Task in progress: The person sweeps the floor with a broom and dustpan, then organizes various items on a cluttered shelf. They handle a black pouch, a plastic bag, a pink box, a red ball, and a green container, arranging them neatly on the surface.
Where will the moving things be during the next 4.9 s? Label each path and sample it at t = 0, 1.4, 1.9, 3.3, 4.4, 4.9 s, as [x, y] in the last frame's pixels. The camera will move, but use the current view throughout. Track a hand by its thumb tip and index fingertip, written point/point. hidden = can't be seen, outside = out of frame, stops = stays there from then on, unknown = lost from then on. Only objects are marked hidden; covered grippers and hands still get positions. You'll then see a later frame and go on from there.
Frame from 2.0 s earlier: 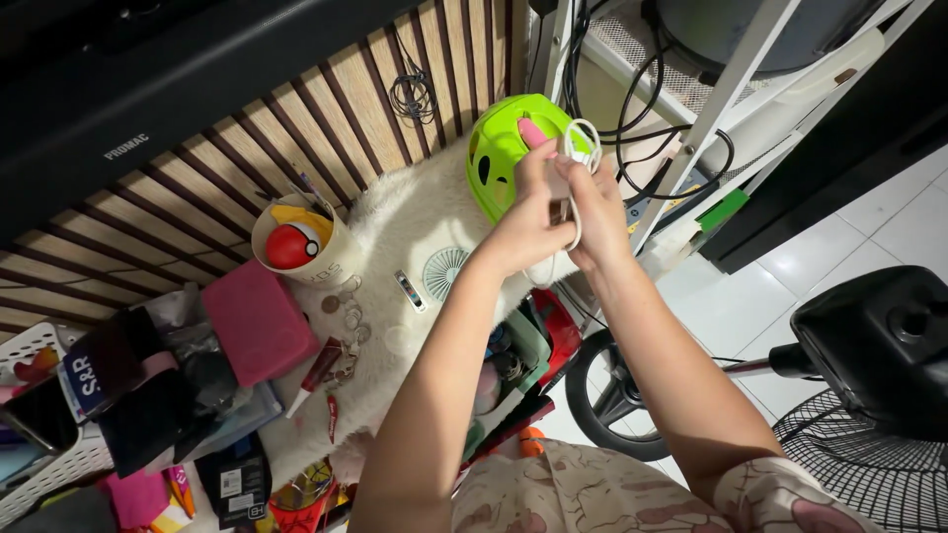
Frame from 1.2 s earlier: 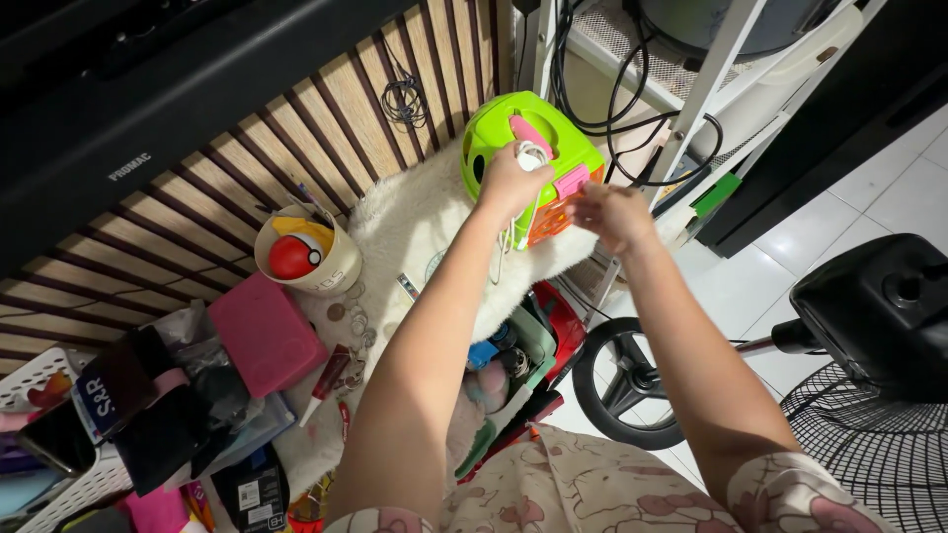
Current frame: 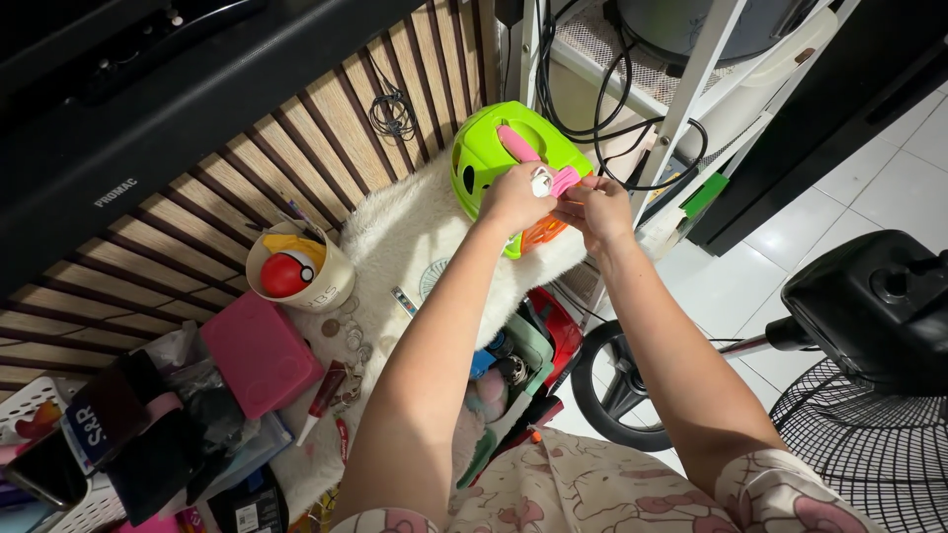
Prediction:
white coiled cable: [541, 182] [554, 185] [565, 193] [570, 188] [564, 205] [565, 193]
green toy pet carrier with orange door: [515, 172] [506, 169] [517, 167] [531, 148] [533, 161] [527, 161]
left hand: [552, 201]/[548, 173] [551, 208]/[546, 171] [568, 215]/[560, 190] [569, 204]/[558, 163] [543, 234]/[537, 227] [564, 239]/[559, 239]
right hand: [575, 189]/[581, 181] [575, 211]/[561, 200] [588, 184]/[576, 203] [613, 248]/[609, 246] [610, 239]/[605, 239] [602, 221]/[592, 223]

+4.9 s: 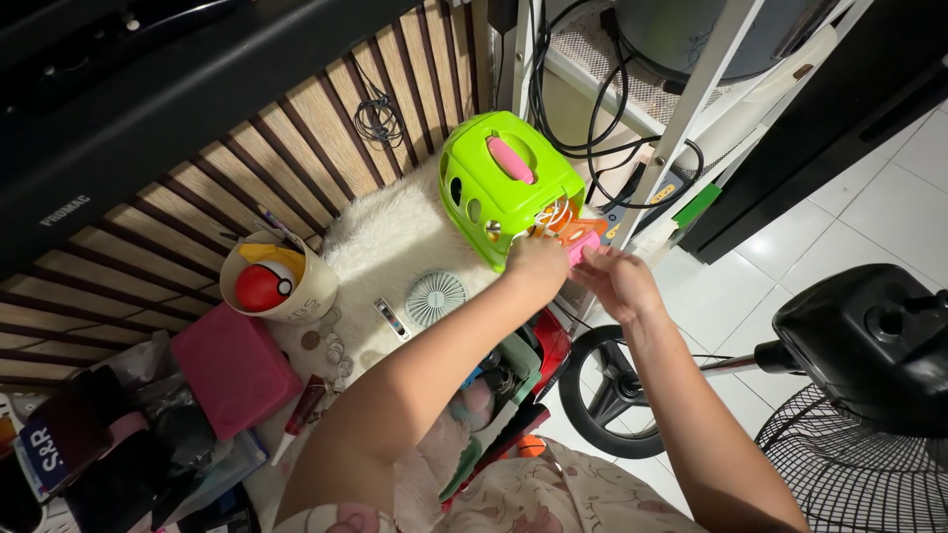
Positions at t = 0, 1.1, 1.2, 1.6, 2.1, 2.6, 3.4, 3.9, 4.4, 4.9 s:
green toy pet carrier with orange door: [511, 187] [497, 172] [498, 172] [498, 174] [505, 168] [487, 159] [466, 155] stops
pale green mini fan: [437, 299] [437, 299] [437, 299] [437, 299] [437, 299] [437, 299] [424, 288] [413, 286] [418, 289] [406, 269]
silver nail clipper: [393, 318] [393, 318] [393, 318] [393, 318] [393, 318] [393, 318] [376, 307] [366, 301] [372, 315] [219, 276]
left hand: [552, 263]/[548, 262] [521, 241]/[516, 165] [522, 241]/[516, 165] [527, 240]/[518, 164] [528, 230]/[524, 168] [511, 211]/[510, 153] [408, 299]/[395, 275] [397, 309]/[364, 298] [375, 318]/[370, 302] [238, 275]/[227, 256]
right hand: [591, 246]/[581, 248] [543, 192]/[539, 204] [545, 197]/[540, 207] [548, 200]/[559, 209] [538, 185]/[573, 157] [529, 166]/[557, 144] [427, 321]/[426, 254] [425, 314]/[415, 249] [421, 286]/[417, 254] [412, 267]/[403, 237]

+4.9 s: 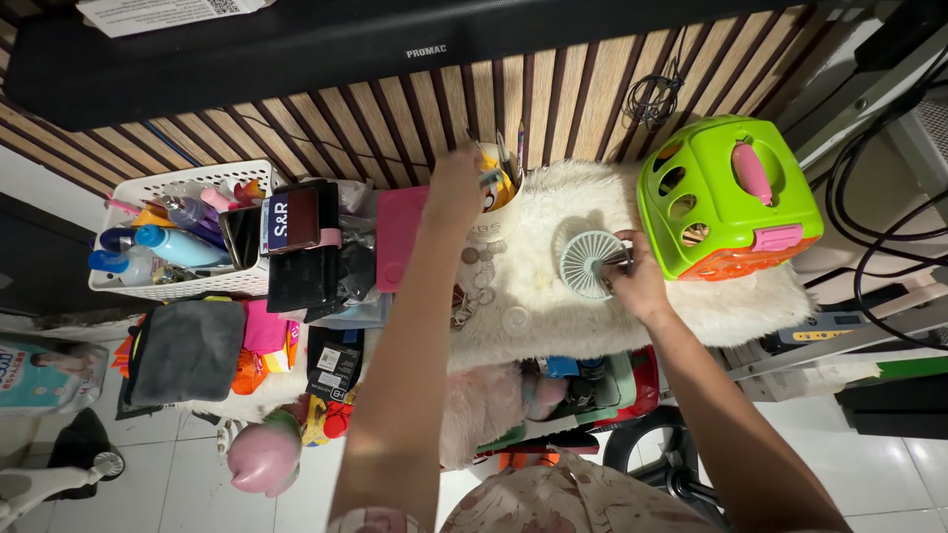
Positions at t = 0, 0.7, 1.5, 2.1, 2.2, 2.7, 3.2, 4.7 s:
pale green mini fan: [594, 265] [583, 177] [469, 167] [461, 176] [478, 169] stops
dark red tube with white nozzle: [442, 309] [442, 309] [442, 309] [442, 309] [442, 309] [444, 299] [484, 244] [509, 164]
metal keychain with red strap: [461, 311] [461, 311] [461, 311] [461, 311] [461, 311] [461, 311] [461, 311] [445, 324]
left hand: [480, 183]/[480, 163] [501, 212]/[462, 158] [481, 227]/[461, 197] [479, 234]/[450, 198] [465, 243]/[453, 214] [464, 242]/[462, 215] [447, 230]/[460, 217] [457, 235]/[458, 215]
right hand: [605, 267]/[616, 238] [606, 182]/[612, 157] [490, 167]/[462, 144] [489, 207]/[470, 176] [495, 255]/[454, 236] [463, 310]/[445, 296] [527, 244]/[507, 237] [467, 326]/[443, 314]

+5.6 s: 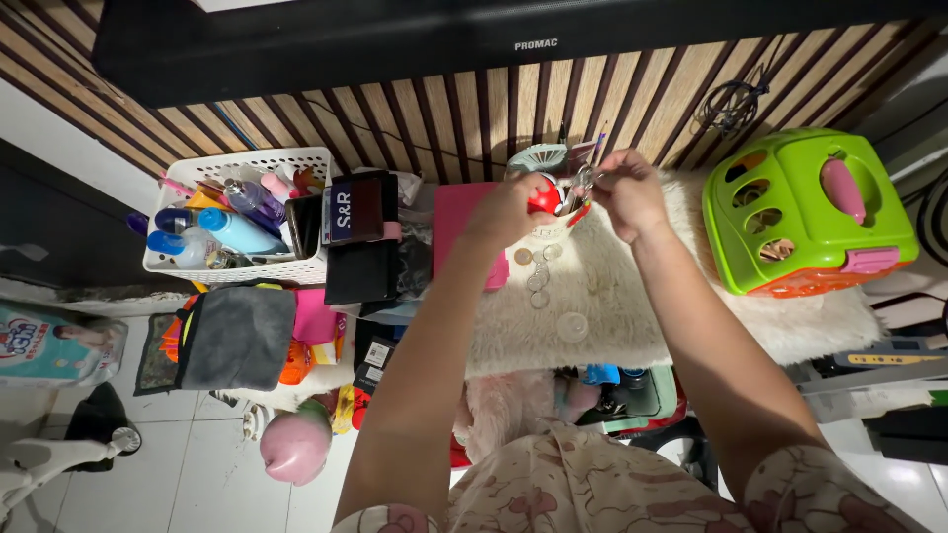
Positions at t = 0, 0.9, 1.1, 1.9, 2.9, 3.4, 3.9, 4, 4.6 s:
metal keychain with red strap: [582, 188] [566, 198] [565, 200] hidden hidden hidden hidden hidden hidden
small clear plastic cap: [572, 326] [572, 326] [572, 326] [572, 326] [572, 326] [568, 315] [601, 227] [594, 214] [639, 225]
left hand: [552, 221]/[544, 188] [554, 208]/[558, 188] [558, 210]/[562, 194] [555, 236]/[561, 214] [549, 224]/[552, 220] [544, 227]/[555, 217] [537, 249]/[541, 203] [538, 243]/[544, 217] [526, 229]/[521, 214]
right hand: [600, 177]/[604, 166] [584, 193]/[581, 184] [579, 198]/[570, 190] [570, 205]/[566, 197] [580, 263]/[576, 209] [573, 327]/[564, 300] [610, 236]/[608, 207] [604, 223]/[603, 195] [632, 227]/[649, 212]

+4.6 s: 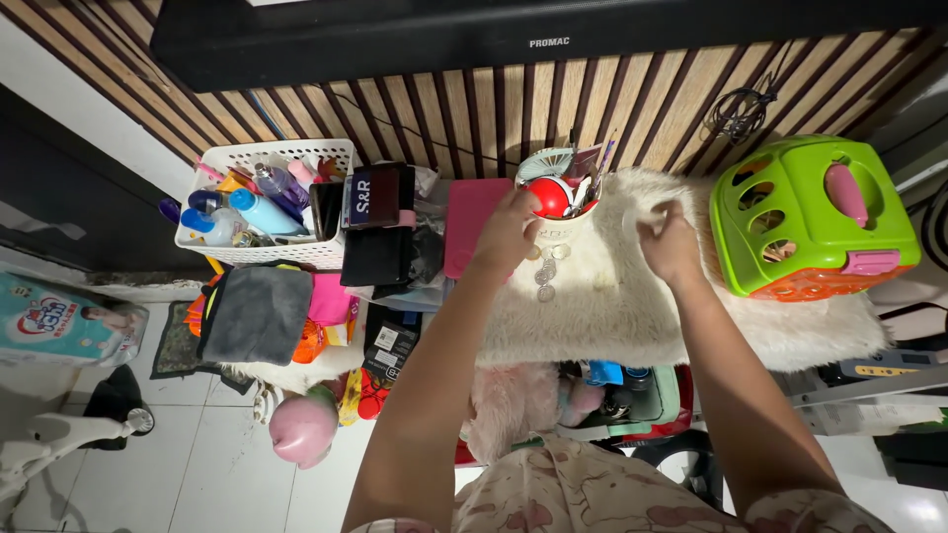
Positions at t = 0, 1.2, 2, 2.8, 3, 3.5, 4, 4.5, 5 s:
small clear plastic cap: [649, 224] [617, 244] stops
bunch of coins: [547, 271] [538, 264] [536, 258] [542, 267] [537, 269] [575, 283] [551, 287] [527, 239] hidden
left hand: [538, 222]/[534, 207] [475, 218]/[441, 200] [486, 254]/[443, 218] [489, 248]/[446, 215] [484, 250]/[445, 215] [486, 251]/[451, 225] [485, 250]/[446, 224] [465, 280]/[461, 249] [472, 284]/[439, 202]
right hand: [641, 225]/[659, 212] [541, 283]/[532, 254] [537, 277]/[527, 247] [527, 278]/[525, 253] [531, 280]/[521, 256] [562, 260]/[564, 263] [545, 289]/[538, 290] [526, 218]/[512, 221] [438, 171]/[445, 167]

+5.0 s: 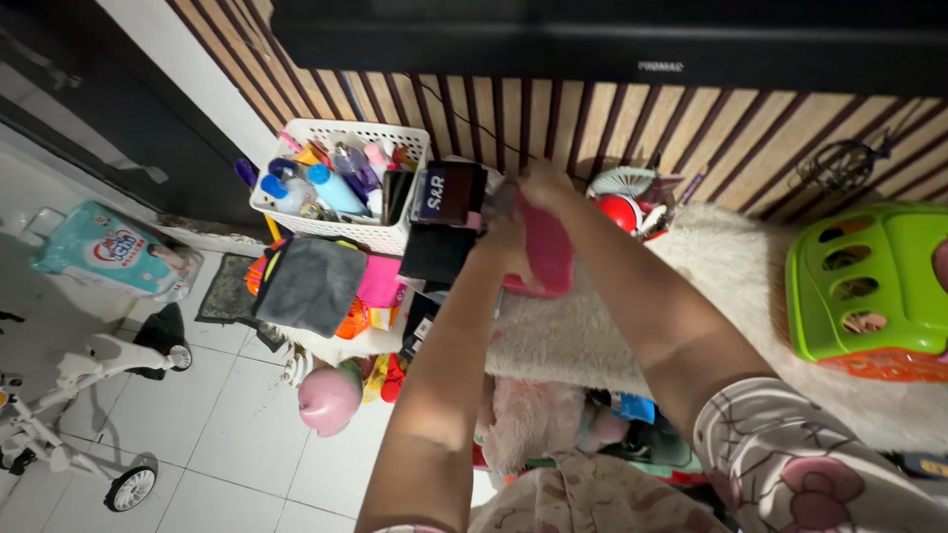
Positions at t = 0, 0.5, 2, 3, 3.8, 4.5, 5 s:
left hand: [532, 294]/[514, 207] [539, 281]/[509, 193] [553, 213]/[542, 237] [560, 252]/[544, 235] [517, 278]/[515, 273] [643, 350]/[636, 290] [622, 363]/[623, 310]
right hand: [517, 177]/[524, 173] [519, 189]/[518, 185] [537, 169]/[549, 167] [509, 211]/[502, 210] [533, 295]/[524, 257] [628, 349]/[635, 305] [689, 339]/[706, 304]

